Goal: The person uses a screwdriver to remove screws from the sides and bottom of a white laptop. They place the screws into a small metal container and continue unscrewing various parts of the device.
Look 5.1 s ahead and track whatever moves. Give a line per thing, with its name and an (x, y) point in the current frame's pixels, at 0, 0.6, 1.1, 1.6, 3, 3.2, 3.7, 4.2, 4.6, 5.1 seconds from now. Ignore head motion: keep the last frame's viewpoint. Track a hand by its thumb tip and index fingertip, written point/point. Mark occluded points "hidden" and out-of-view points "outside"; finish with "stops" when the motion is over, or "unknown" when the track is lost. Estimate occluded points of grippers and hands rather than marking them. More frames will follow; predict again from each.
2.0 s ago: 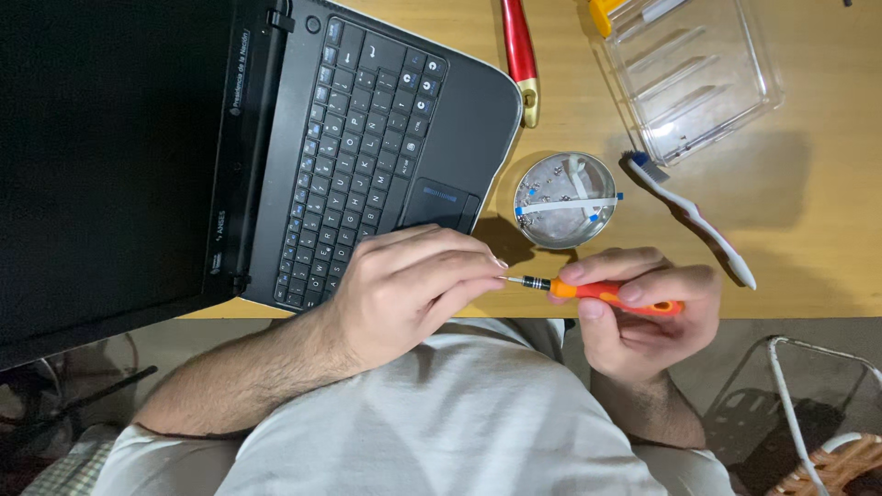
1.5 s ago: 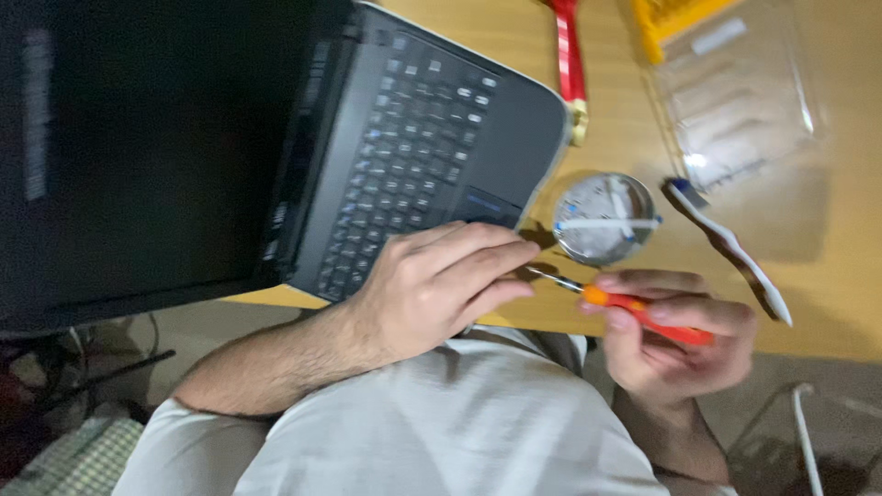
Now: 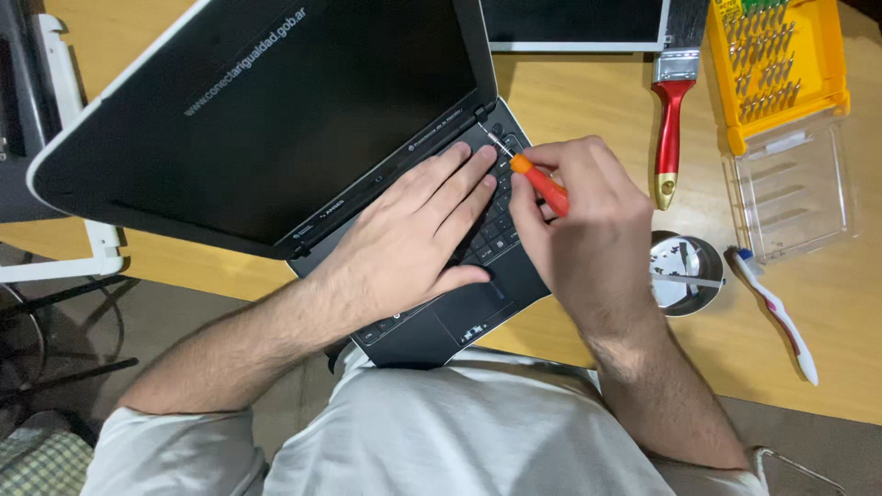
orange-handled screwdriver: (535, 178) (523, 166) (521, 165) (511, 162) (515, 164) (513, 163) (510, 164) (512, 154) stops
left hand: (495, 284)/(489, 180) (504, 244)/(488, 170) (502, 244)/(490, 167) (499, 249)/(491, 164) (506, 269)/(490, 161) (504, 266)/(492, 159) (504, 261)/(489, 156) (508, 274)/(486, 157) (511, 280)/(486, 158) (512, 281)/(487, 157)
right hand: (523, 168)/(529, 162) (515, 161)/(517, 151) (509, 158)/(512, 150) (500, 152)/(512, 143) (508, 159)/(520, 158) (507, 158)/(518, 162) (504, 156)/(512, 155) (507, 150)/(519, 155) (504, 162)/(517, 152) (525, 167)/(538, 156)

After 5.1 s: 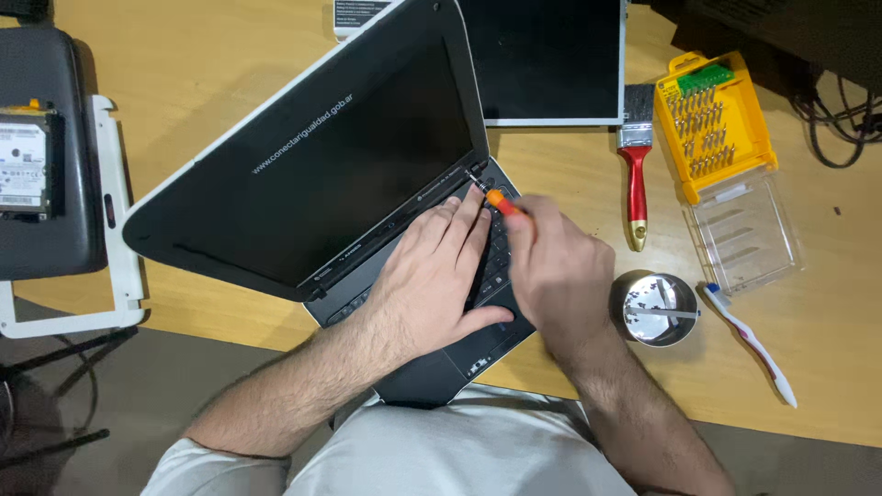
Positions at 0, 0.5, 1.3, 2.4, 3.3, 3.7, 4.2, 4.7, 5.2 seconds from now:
white laptop with black keyboard: (382, 227) (382, 227) (384, 228) (381, 229) (380, 232) (387, 236) (413, 246) (404, 268) (422, 309)
orange-handled screwdriver: (506, 208) (505, 207) (502, 212) (506, 206) (503, 207) (577, 242) (581, 291) (575, 287) (592, 300)
left hand: (512, 320)/(485, 212) (509, 318)/(483, 210) (509, 321)/(483, 211) (509, 325)/(484, 211) (511, 336)/(487, 210) (514, 373)/(489, 239) (321, 275)/(290, 254) (125, 282)/(179, 233) (325, 378)/(306, 386)
right hand: (519, 219)/(528, 210) (512, 223)/(526, 213) (496, 222)/(513, 206) (502, 212)/(508, 193) (493, 213)/(502, 198) (574, 250)/(568, 222) (589, 319)/(568, 302) (582, 326)/(575, 291) (606, 341)/(604, 291)

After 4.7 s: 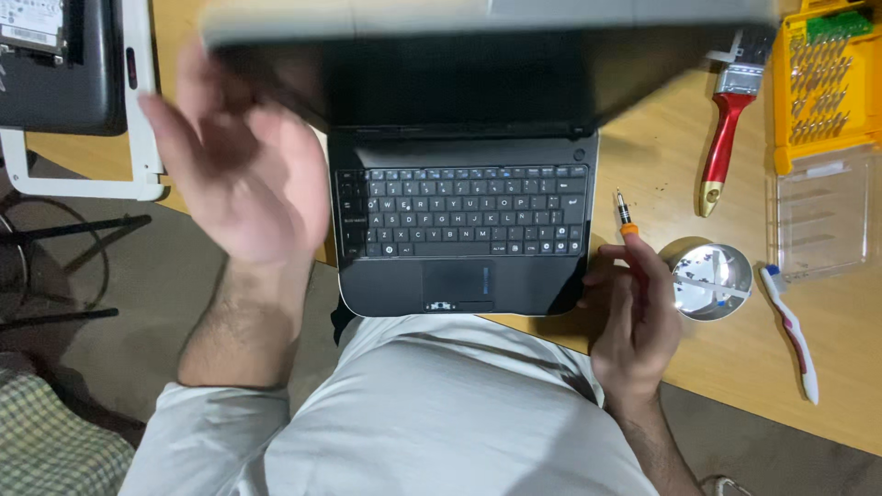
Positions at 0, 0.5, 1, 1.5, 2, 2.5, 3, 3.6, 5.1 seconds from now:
white laptop with black keyboard: (466, 172) (466, 228) (497, 230) (447, 206) (502, 206) (534, 220) (589, 224) (580, 214) (610, 232)
orange-handled screwdriver: (631, 237) (648, 254) (673, 232) (558, 237) (574, 271) (603, 314) outside (779, 242) (829, 232)
left hand: (153, 115)/(222, 63) (353, 282)/(331, 287) (453, 341)/(433, 218) (285, 221)/(470, 161) (420, 214)/(377, 108) (473, 236)/(460, 132) (576, 193)/(585, 108) (573, 133)/(579, 119) (597, 127)/(614, 131)
right hand: (629, 280)/(630, 241) (655, 299)/(663, 247) (694, 268)/(696, 216) (579, 294)/(554, 237) (586, 312)/(560, 281) (620, 342)/(610, 314) (851, 258)/(868, 249) (745, 248)/(780, 232) (784, 237)/(844, 213)

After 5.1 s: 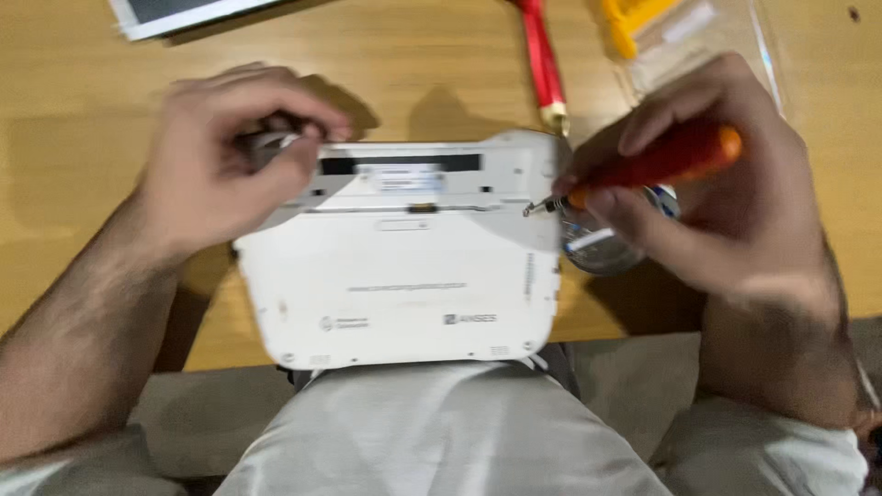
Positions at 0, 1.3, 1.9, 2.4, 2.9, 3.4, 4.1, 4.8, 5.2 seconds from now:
white laptop with black keyboard: (400, 255) (382, 265) (396, 258) (399, 266) (405, 268) (409, 267) (387, 270) (382, 264) (377, 263)
orange-handled screwdriver: (634, 172) (427, 132) (502, 89) (443, 217) (434, 216) (432, 221) (432, 222) (424, 172) (414, 183)
small round metal container: (609, 237) (609, 237) (609, 237) (609, 237) (609, 237) (686, 225) (689, 108) stops
left hand: (319, 138)/(349, 131) (354, 184)/(328, 177) (318, 160)/(328, 145) (389, 258)/(382, 192) (377, 210)/(368, 199) (381, 217)/(374, 209) (381, 225)/(372, 206) (339, 174)/(339, 134) (330, 166)/(330, 154)
right hand: (589, 193)/(641, 143) (409, 153)/(443, 90) (460, 109)/(520, 27) (429, 229)/(460, 204) (594, 295)/(631, 169) (660, 263)/(697, 184) (465, 256)/(470, 150) (395, 180)/(415, 160) (382, 198)/(405, 181)

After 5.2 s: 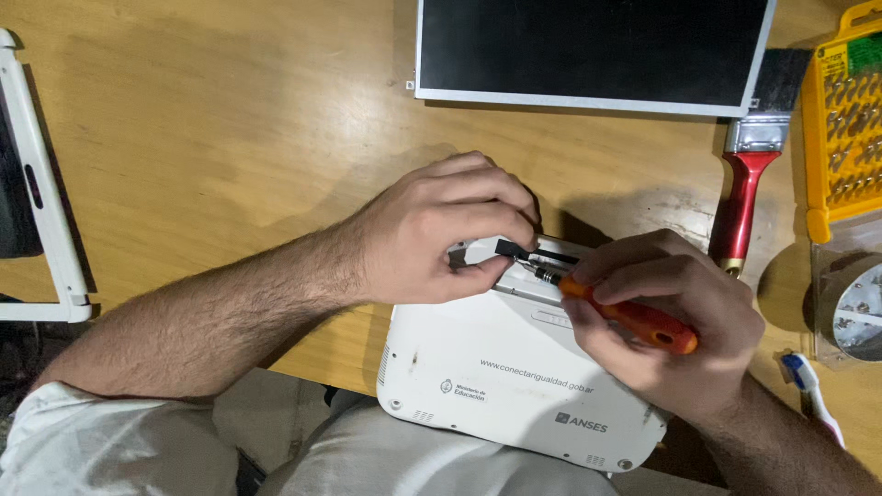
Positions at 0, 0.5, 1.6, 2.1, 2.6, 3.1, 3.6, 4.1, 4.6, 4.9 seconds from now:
orange-handled screwdriver: (606, 302) (614, 303) (581, 304) (582, 295) (554, 276) (545, 264) (544, 270) (568, 261) (569, 268) (564, 268)
left hand: (516, 250)/(527, 244) (529, 262)/(519, 259) (496, 245)/(521, 221) (505, 241)/(514, 221) (505, 295)/(513, 242) (510, 299)/(513, 244) (508, 296)/(508, 256) (509, 295)/(514, 244) (512, 296)/(503, 253) (510, 295)/(505, 250)
right hand: (561, 299)/(602, 299) (566, 300)/(608, 297) (548, 282)/(566, 296) (545, 278)/(575, 284) (535, 280)/(559, 256) (562, 279)/(586, 275) (547, 309)/(554, 277) (558, 275)/(642, 293) (557, 286)/(620, 264) (559, 275)/(628, 298)

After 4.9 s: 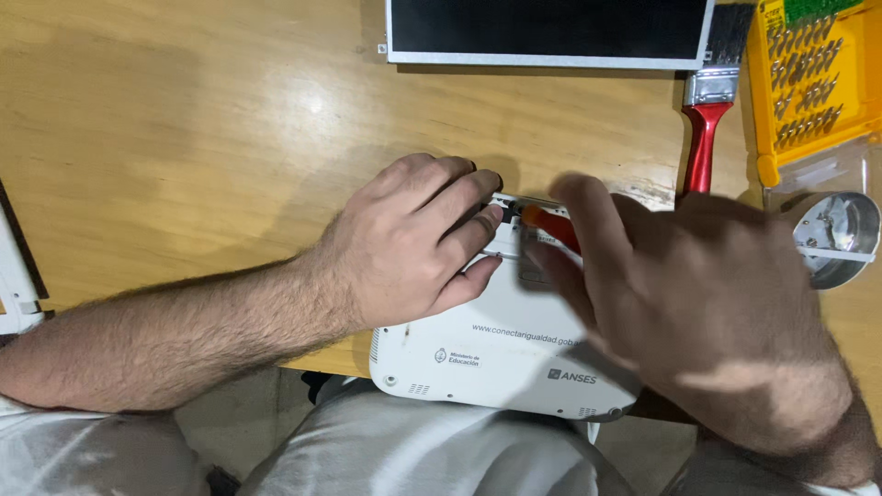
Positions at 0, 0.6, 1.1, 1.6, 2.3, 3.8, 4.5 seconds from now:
white laptop with black keyboard: (513, 310) (513, 313) (526, 322) (525, 331) (514, 326) (500, 313) (500, 313)
orange-handled screwdriver: (550, 223) (533, 223) (546, 234) (539, 245) (574, 289) (608, 162) (722, 201)
small round metal container: (831, 240) (831, 240) (831, 240) (831, 240) (831, 240) (591, 154) (599, 158)
left hand: (499, 257)/(490, 214) (498, 259)/(487, 213) (505, 283)/(491, 226) (508, 297)/(494, 238) (515, 310)/(510, 236) (521, 423)/(606, 355) (533, 405)/(603, 353)
right hand: (545, 230)/(612, 246) (514, 237)/(554, 216) (527, 249)/(587, 236) (534, 272)/(579, 244) (565, 304)/(573, 311) (557, 223)/(620, 147) (688, 191)/(714, 188)

